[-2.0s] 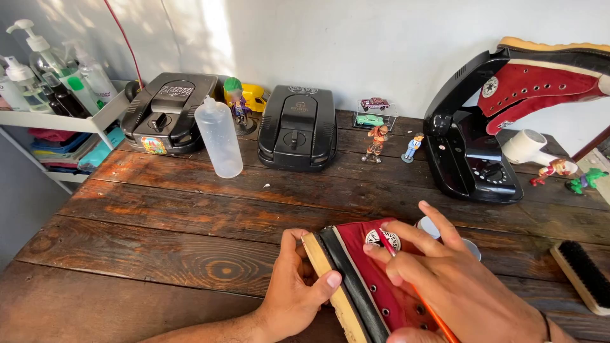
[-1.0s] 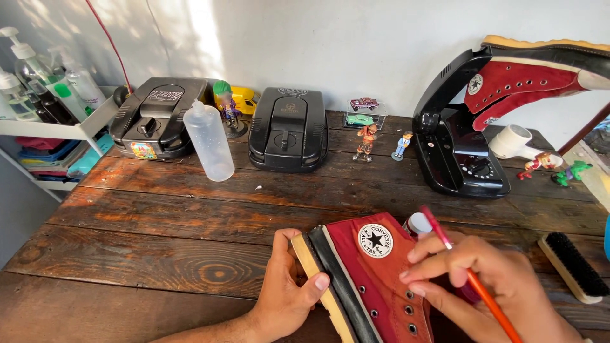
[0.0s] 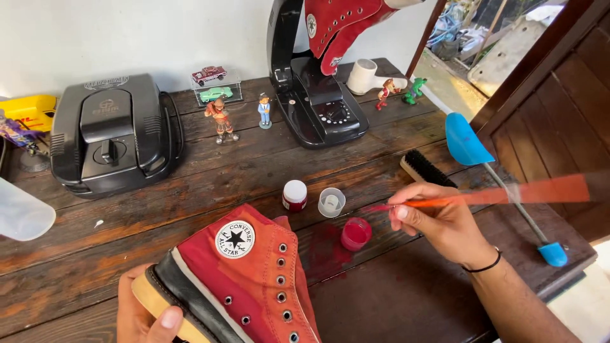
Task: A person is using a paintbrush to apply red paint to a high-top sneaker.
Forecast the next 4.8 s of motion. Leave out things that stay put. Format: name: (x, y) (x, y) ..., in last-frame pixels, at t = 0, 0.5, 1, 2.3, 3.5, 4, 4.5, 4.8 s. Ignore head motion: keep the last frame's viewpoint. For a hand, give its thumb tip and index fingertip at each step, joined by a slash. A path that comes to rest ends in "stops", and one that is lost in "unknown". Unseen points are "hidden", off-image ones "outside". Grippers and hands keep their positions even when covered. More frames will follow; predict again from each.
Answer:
red high-top sneaker: (234, 300) (234, 303) (240, 305) (245, 322) stops
orange-handled paintbrush: (467, 198) (453, 198) (466, 197) outside outside (441, 222) (457, 226) (457, 243)
left hand: (174, 309)/(161, 273) (174, 307)/(160, 272) (177, 315)/(161, 275) (174, 319)/(154, 284) stops
right hand: (398, 211)/(391, 205) (367, 227)/(369, 230) (400, 210)/(396, 218) outside outside (374, 234)/(372, 235) (386, 236)/(386, 236) (395, 239)/(395, 229)

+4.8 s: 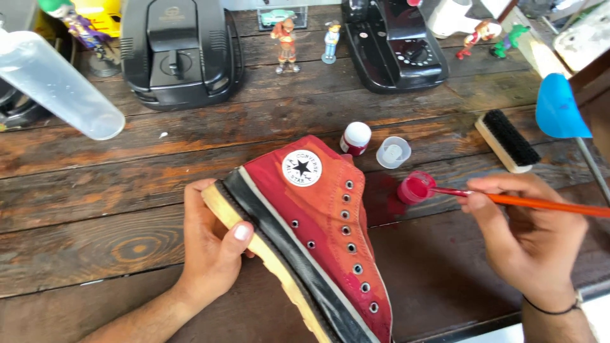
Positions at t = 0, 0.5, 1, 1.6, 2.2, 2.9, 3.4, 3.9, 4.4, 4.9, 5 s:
orange-handled paintbrush: (558, 207) (475, 269) (459, 250) (458, 258) (482, 292) (478, 270) (484, 271) (565, 153) (545, 157) (563, 153) (565, 153)
right hand: (476, 193)/(478, 182) (379, 267)/(375, 260) (355, 247)/(354, 241) (355, 253)/(350, 242) (373, 276)/(374, 277) (379, 270)/(375, 266) (382, 268)/(377, 264) (465, 166)/(465, 168) (444, 179)/(441, 181) (466, 173)/(464, 178) (469, 171)/(467, 181)

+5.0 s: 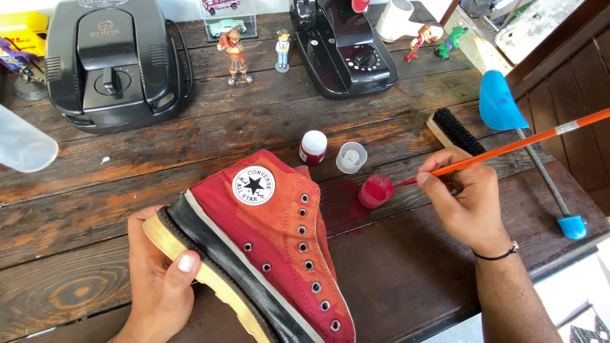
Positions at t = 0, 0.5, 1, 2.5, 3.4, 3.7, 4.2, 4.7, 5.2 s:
red high-top sneaker: (260, 263) (259, 277) (257, 276) (257, 274) (258, 275) (258, 274) stops
orange-handled paintbrush: (503, 150) (467, 330) (462, 337) (458, 320) (449, 289) (449, 292) (484, 184) (492, 185) (497, 265)
left hand: (188, 255)/(172, 214) (185, 266)/(167, 217) (182, 267)/(168, 218) (182, 265)/(169, 217) (182, 264)/(167, 218) (183, 262)/(166, 217) (186, 258)/(170, 216) stops
right hand: (422, 173)/(422, 182) (396, 334)/(385, 329) (384, 342)/(379, 337) (377, 321)/(370, 320) (371, 294)/(358, 286) (371, 294)/(358, 286) (409, 190)/(404, 189) (410, 191)/(405, 189) (427, 275)/(410, 265)

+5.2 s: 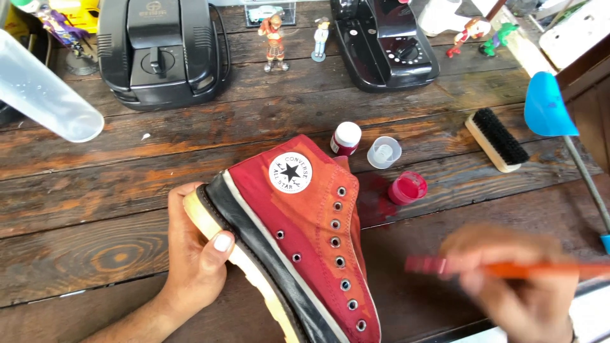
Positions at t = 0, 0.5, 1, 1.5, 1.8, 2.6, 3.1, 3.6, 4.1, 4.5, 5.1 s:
orange-handled paintbrush: (548, 271) (504, 322) (505, 334) (499, 338) (508, 338) (495, 311) (524, 167) (551, 167) (522, 264) (478, 264) (460, 267)
right hand: (467, 275)/(448, 263) (410, 313)/(402, 309) (407, 328)/(404, 326) (402, 324)/(394, 319) (407, 327)/(408, 327) (404, 293)/(394, 288) (437, 180)/(430, 182) (460, 175)/(448, 180) (442, 266)/(424, 256) (387, 282)/(377, 277) (377, 279)/(377, 280)

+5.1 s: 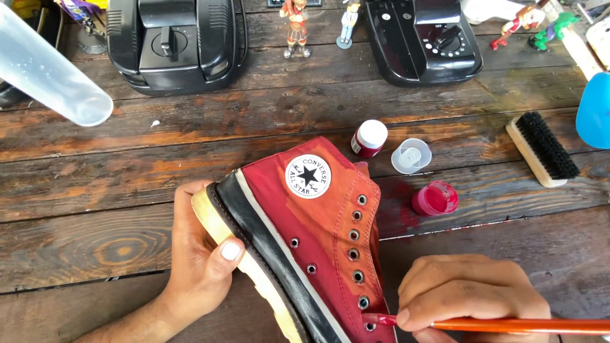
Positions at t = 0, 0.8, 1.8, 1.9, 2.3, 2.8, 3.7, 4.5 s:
orange-handled paintbrush: (510, 326) outside (520, 301) (528, 314) (523, 292) (528, 292) (574, 125) (527, 139)
right hand: (401, 324)/(400, 322) (419, 335)/(416, 331) (420, 296)/(406, 282) (419, 310)/(409, 305) (419, 291)/(408, 279) (420, 302)/(416, 301) (468, 181)/(469, 186) (412, 244)/(410, 257)

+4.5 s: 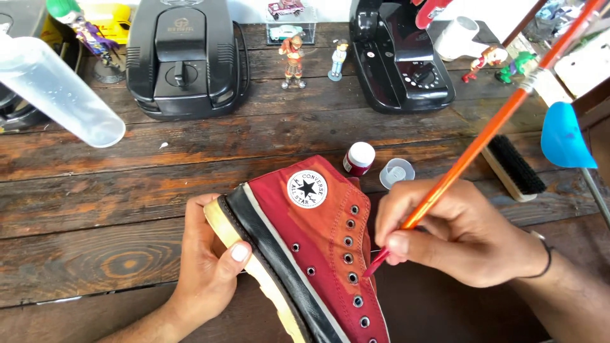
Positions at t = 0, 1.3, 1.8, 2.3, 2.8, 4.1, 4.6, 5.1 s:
red high-top sneaker: (306, 267) (306, 266) (306, 267) (306, 266) (305, 266) (315, 259) (313, 252) (316, 258)
orange-handled paintbrush: (472, 152) (462, 182) (456, 166) (462, 159) (460, 164) (535, 213) (567, 213) (582, 247)
left hand: (244, 244)/(226, 207) (243, 245)/(226, 205) (243, 246)/(227, 204) (244, 245)/(227, 206) (243, 243)/(228, 206) (252, 269)/(220, 220) (252, 261)/(225, 222) (253, 265)/(222, 222)
right hand: (390, 239)/(390, 252) (391, 283)/(391, 290) (376, 257)/(380, 264) (383, 249)/(385, 257) (376, 251)/(382, 258) (444, 214)/(441, 214) (464, 212)/(464, 210) (486, 242)/(477, 229)

